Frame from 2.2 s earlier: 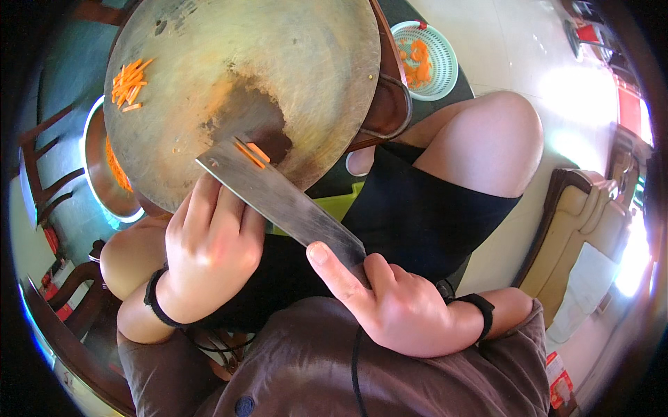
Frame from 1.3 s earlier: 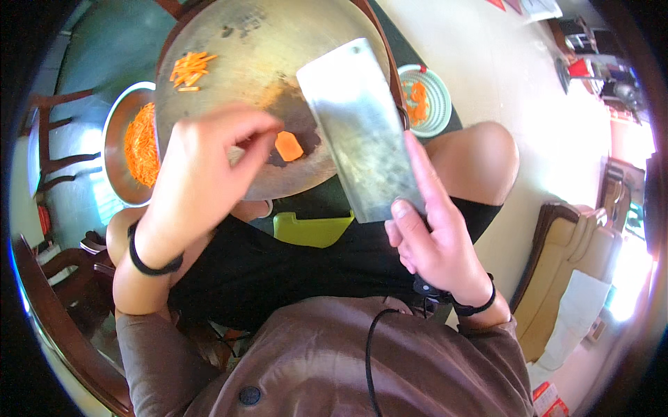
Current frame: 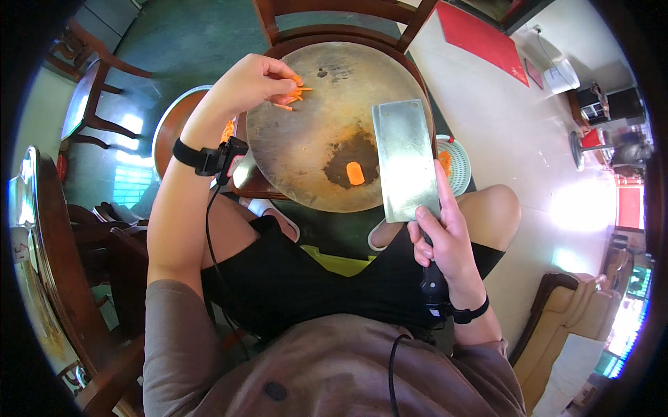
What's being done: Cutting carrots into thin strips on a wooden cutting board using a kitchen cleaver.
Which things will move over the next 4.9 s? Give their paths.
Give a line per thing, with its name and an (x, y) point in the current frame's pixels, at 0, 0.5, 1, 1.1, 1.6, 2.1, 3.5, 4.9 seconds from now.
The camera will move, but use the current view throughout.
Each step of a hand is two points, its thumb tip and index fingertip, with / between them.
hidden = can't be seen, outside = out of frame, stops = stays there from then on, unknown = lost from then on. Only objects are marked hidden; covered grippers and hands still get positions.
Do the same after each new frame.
steel cleaver with black handle: (407, 172) (409, 176) (403, 173) (404, 174) (395, 168) (383, 164) (386, 166) (372, 161)
small narrow carrot piece: hidden (272, 88) (341, 129) (341, 129) (345, 132) (346, 132) (344, 133) (340, 137)
left hand: (295, 85)/(298, 86) (285, 77)/(283, 80) (326, 120)/(332, 112) (313, 128)/(327, 120) (305, 145)/(338, 136) (307, 153)/(341, 133) (301, 149)/(337, 130) (311, 157)/(335, 141)
right hand: (420, 210)/(435, 165) (417, 217)/(434, 171) (414, 219)/(427, 166) (415, 220)/(426, 168) (411, 216)/(417, 163) (411, 210)/(402, 156) (414, 214)/(406, 161) (407, 214)/(394, 156)

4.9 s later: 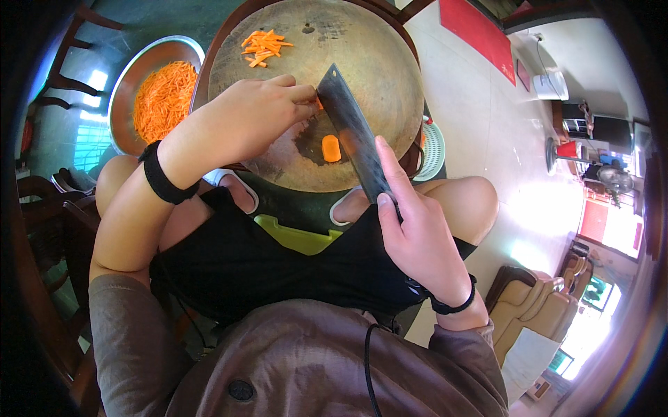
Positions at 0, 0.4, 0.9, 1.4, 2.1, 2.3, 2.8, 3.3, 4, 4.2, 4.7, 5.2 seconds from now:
steel cleaver with black handle: (356, 138) (364, 137) (367, 136) (354, 135) (350, 144) (359, 173) (384, 180) (384, 179) (378, 169) (381, 166) (384, 171) (390, 172)
broad flat carrot slice: (331, 148) (331, 148) (331, 148) (331, 148) (331, 148) (331, 148) (331, 148) (331, 148) (331, 148) (331, 148) (331, 148) (287, 136)
small narrow carrot piece: (319, 103) (321, 102) (319, 99) (319, 100) (317, 96) (318, 104) hidden hidden (341, 62) (336, 69) hidden hidden
left hand: (282, 124)/(312, 108) (281, 129)/(316, 112) (284, 147)/(302, 133) (284, 150)/(310, 108) (278, 135)/(302, 112) (278, 121)/(308, 104) (306, 103)/(308, 98) (304, 106)/(305, 98) (335, 52)/(347, 60) (338, 51)/(346, 54) (267, 19)/(267, 15) (283, 117)/(293, 97)
right hand: (388, 203)/(384, 136) (390, 202)/(389, 141) (391, 199)/(394, 136) (379, 205)/(383, 134) (371, 229)/(377, 153) (382, 247)/(388, 180) (394, 233)/(411, 179) (390, 229)/(407, 174) (388, 223)/(406, 161) (388, 219)/(409, 156) (386, 217)/(409, 159) (384, 215)/(386, 191)

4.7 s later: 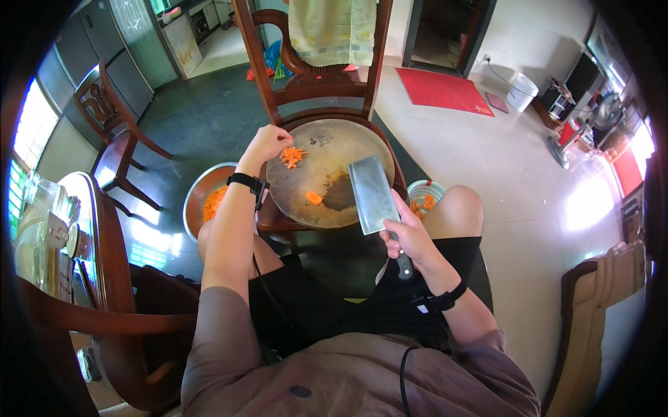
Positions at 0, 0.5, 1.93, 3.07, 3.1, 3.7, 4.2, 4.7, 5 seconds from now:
steel cleaver with black handle: (376, 201) (380, 202) (372, 190) (355, 196) (355, 197) (347, 201) (348, 211) (353, 215) (357, 204)
broad flat carrot slice: (313, 197) (316, 199) (344, 183) (340, 182) (340, 182) hidden hidden hidden (344, 182)
left hand: (288, 142)/(287, 140) (313, 196)/(316, 185) (333, 209)/(336, 201) (333, 216)/(339, 200) (333, 216)/(339, 201) (334, 216)/(342, 201) (331, 219)/(339, 203) (329, 219)/(337, 204) (332, 214)/(338, 201)
right hand: (385, 225)/(391, 192) (387, 229)/(385, 217) (390, 218)/(389, 205) (387, 242)/(370, 198) (387, 242)/(370, 200) (383, 249)/(364, 210) (384, 250)/(360, 213) (388, 252)/(363, 216) (395, 253)/(373, 212)

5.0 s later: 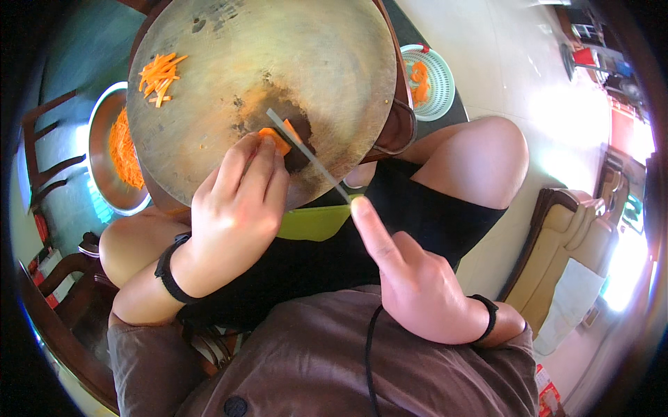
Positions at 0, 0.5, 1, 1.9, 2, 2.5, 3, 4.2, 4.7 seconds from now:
steel cleaver with black handle: (313, 160) (311, 164) (290, 151) (326, 177) (325, 178) (293, 154) (337, 174) (327, 178) (323, 178)
right hand: (385, 263)/(349, 207) (381, 267)/(346, 208) (368, 259)/(329, 197) (387, 265)/(362, 202) (386, 265)/(358, 205) (366, 255)/(326, 198) (392, 259)/(374, 196) (387, 261)/(360, 199) (385, 265)/(361, 203)

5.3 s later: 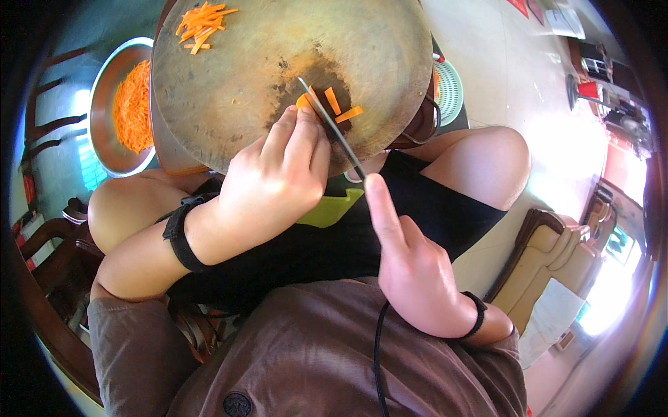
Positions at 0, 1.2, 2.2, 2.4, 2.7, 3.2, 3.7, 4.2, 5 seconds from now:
steel cleaver with black handle: (336, 133) (327, 122) (349, 150) (325, 119) (352, 154) (362, 144) (344, 154) stops
broad flat carrot slice: (305, 102) (304, 104) (302, 107) (302, 102) (302, 105) (298, 116) stops
left hand: (300, 158)/(306, 125) (302, 154)/(307, 126) (306, 151)/(305, 125) (304, 153)/(308, 127) (301, 155)/(308, 126) (284, 169)/(293, 137) (280, 171)/(295, 126) (282, 170)/(296, 124) (287, 165)/(293, 128)
right hand: (388, 240)/(369, 175) (380, 238)/(358, 166) (395, 246)/(389, 172) (381, 233)/(364, 156) (397, 243)/(389, 173) (402, 237)/(406, 165) (393, 247)/(384, 176) (396, 248)/(381, 178) (393, 251)/(372, 183)

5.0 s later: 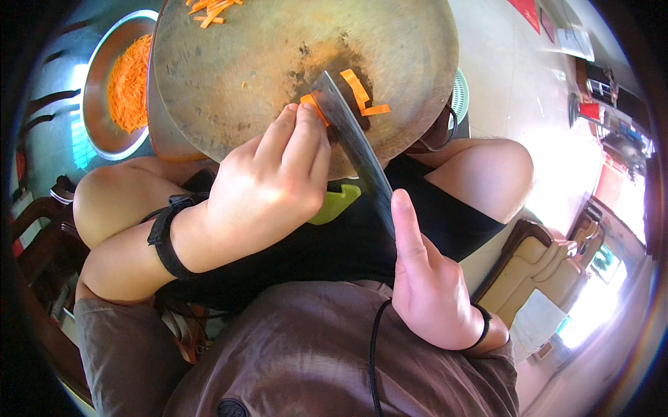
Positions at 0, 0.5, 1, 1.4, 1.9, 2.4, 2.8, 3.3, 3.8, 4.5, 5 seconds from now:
steel cleaver with black handle: (356, 152) (355, 146) (393, 167) (425, 154) (419, 156) (423, 151) (399, 163) (392, 160) (430, 151) (438, 151) (399, 148)
thin carrot strip: hidden hidden hidden hidden (374, 52) (369, 68) hidden hidden hidden hidden hidden
left hand: (294, 159)/(306, 120) (292, 154)/(307, 114) (291, 153)/(308, 113) (320, 48)/(341, 47) (339, 24)/(364, 45) (341, 51)/(352, 48) (366, 16)/(394, 50) (353, 5)/(385, 56) (351, 5)/(371, 45) (361, 22)/(378, 55) (272, 185)/(291, 130)
right hand: (398, 258)/(389, 189) (400, 250)/(387, 182) (421, 254)/(427, 191) (453, 218)/(458, 157) (445, 213)/(432, 160) (444, 202)/(437, 154) (431, 215)/(409, 172) (425, 208)/(402, 172) (448, 194)/(430, 175) (448, 197)/(430, 176) (416, 222)/(417, 212)

